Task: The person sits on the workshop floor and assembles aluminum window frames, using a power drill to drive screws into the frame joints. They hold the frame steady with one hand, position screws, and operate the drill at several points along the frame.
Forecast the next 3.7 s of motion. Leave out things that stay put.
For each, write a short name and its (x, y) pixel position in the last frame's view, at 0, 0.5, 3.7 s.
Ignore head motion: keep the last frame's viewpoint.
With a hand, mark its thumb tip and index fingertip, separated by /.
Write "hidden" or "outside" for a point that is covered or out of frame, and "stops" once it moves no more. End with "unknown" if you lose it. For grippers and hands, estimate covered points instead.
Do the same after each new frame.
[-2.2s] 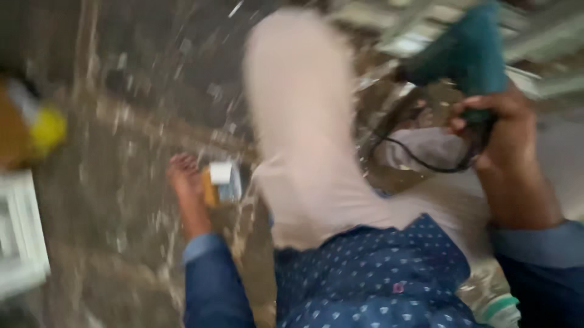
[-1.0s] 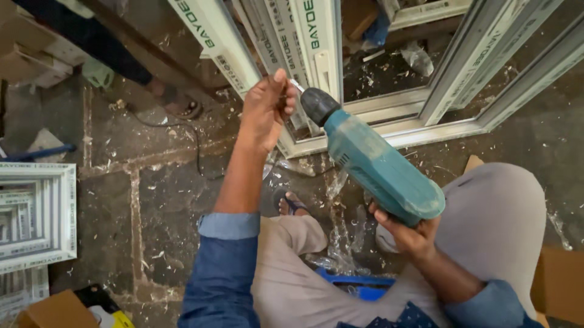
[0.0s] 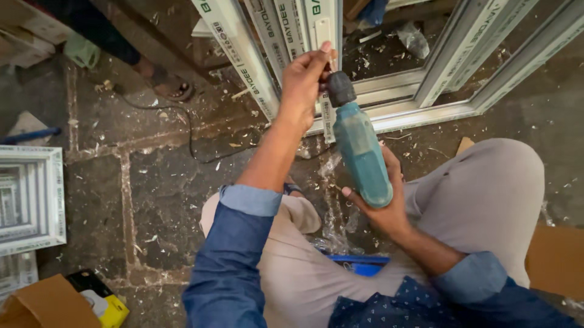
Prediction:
small metal screw: (328, 55) (329, 60) (328, 78)
left hand: (329, 47)/(337, 57) (325, 59)/(337, 63) unknown
right hand: (345, 190)/(382, 147) (347, 191)/(380, 148) (349, 203)/(377, 153)

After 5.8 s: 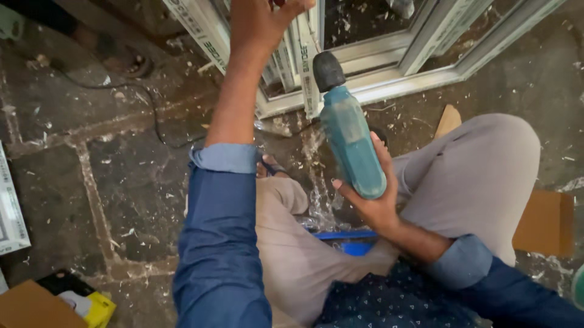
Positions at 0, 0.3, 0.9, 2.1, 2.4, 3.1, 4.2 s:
teal power drill: (350, 135) (350, 110) (348, 106) (339, 105) (342, 105) (341, 101) (339, 94)
right hand: (337, 184)/(374, 135) (331, 166)/(377, 117) (333, 159)/(373, 111) (332, 153)/(365, 93) (336, 153)/(365, 92) (337, 149)/(364, 86) (346, 153)/(358, 88)

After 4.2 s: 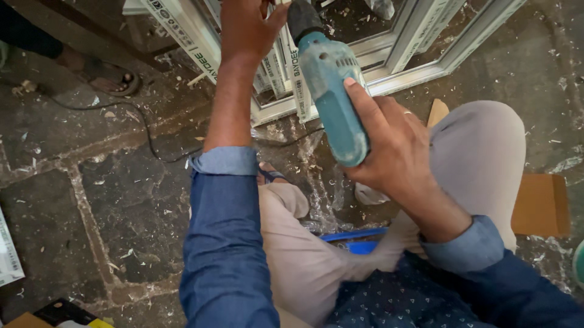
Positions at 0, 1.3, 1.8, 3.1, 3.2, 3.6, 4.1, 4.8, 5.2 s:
teal power drill: (333, 91) (351, 125) (355, 121) (350, 122) (350, 122) (350, 121) (349, 122) stops
small metal screw: hidden (267, 43) (261, 26) hidden hidden (270, 47) (270, 43) (276, 48) (280, 51)
left hand: (289, 5)/(271, 2) (263, 36)/(257, 31) (253, 24)/(259, 33) (254, 28)/(259, 28) (252, 24)/(255, 36) (266, 43)/(259, 43) (266, 38)/(258, 39) (279, 37)/(271, 47) (285, 41)/(274, 39)
right hand: (345, 149)/(352, 82) (353, 175)/(375, 119) (356, 173)/(376, 116) (354, 171)/(373, 116) (354, 171)/(372, 115) (353, 171)/(371, 115) stops

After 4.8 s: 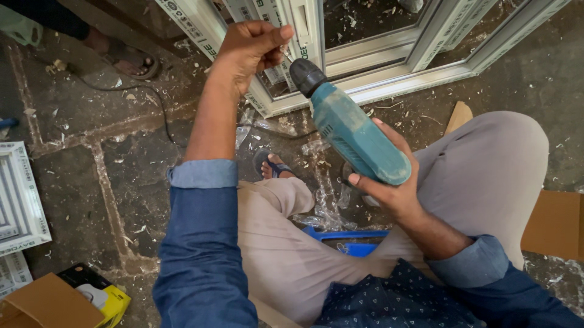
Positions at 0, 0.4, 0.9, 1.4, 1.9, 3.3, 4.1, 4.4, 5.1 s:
teal power drill: (353, 128) (352, 128) (358, 122) (357, 125) (336, 142) (336, 132) stops
small metal screw: (286, 44) (289, 47) (267, 35) (290, 45) (310, 68) hidden hidden hidden hidden
left hand: (288, 34)/(282, 42) (295, 38)/(285, 34) (277, 43)/(275, 31) (284, 33)/(279, 54) (306, 61)/(310, 64) (299, 55)/(302, 55) (313, 26)/(292, 20) (313, 24)/(293, 22) (319, 25)/(298, 25)
right hand: (352, 179)/(377, 122) (350, 177)/(377, 123) (356, 174)/(379, 121) (351, 175)/(378, 120) (323, 183)/(355, 138) (325, 171)/(354, 130) stops

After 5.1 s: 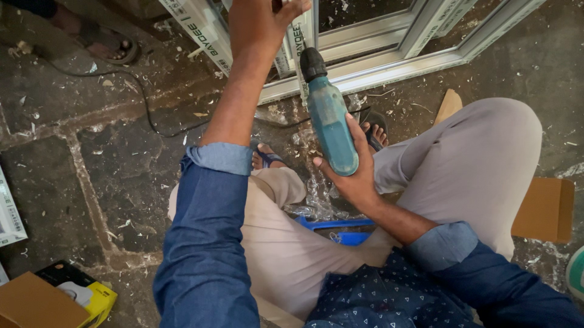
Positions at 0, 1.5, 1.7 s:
left hand: (310, 5)/(287, 6) (293, 34)/(296, 36) (293, 35)/(296, 35)

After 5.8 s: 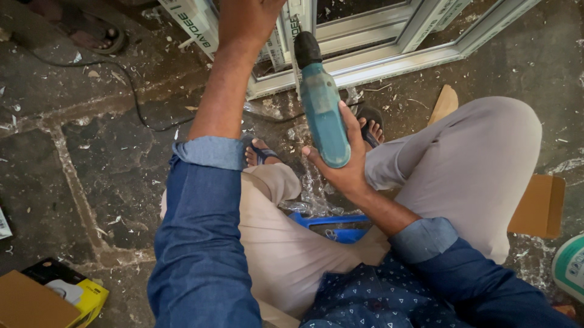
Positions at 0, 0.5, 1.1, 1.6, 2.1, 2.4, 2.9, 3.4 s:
teal power drill: (323, 107) (325, 107) (320, 108) (316, 122) (308, 124) (310, 124) (305, 134) (302, 139)
right hand: (305, 151)/(342, 104) (307, 151)/(345, 103) (305, 152)/(339, 106) (304, 168)/(336, 123) (300, 170)/(326, 128) (302, 169)/(329, 128) (298, 173)/(318, 130) (297, 178)/(313, 134)

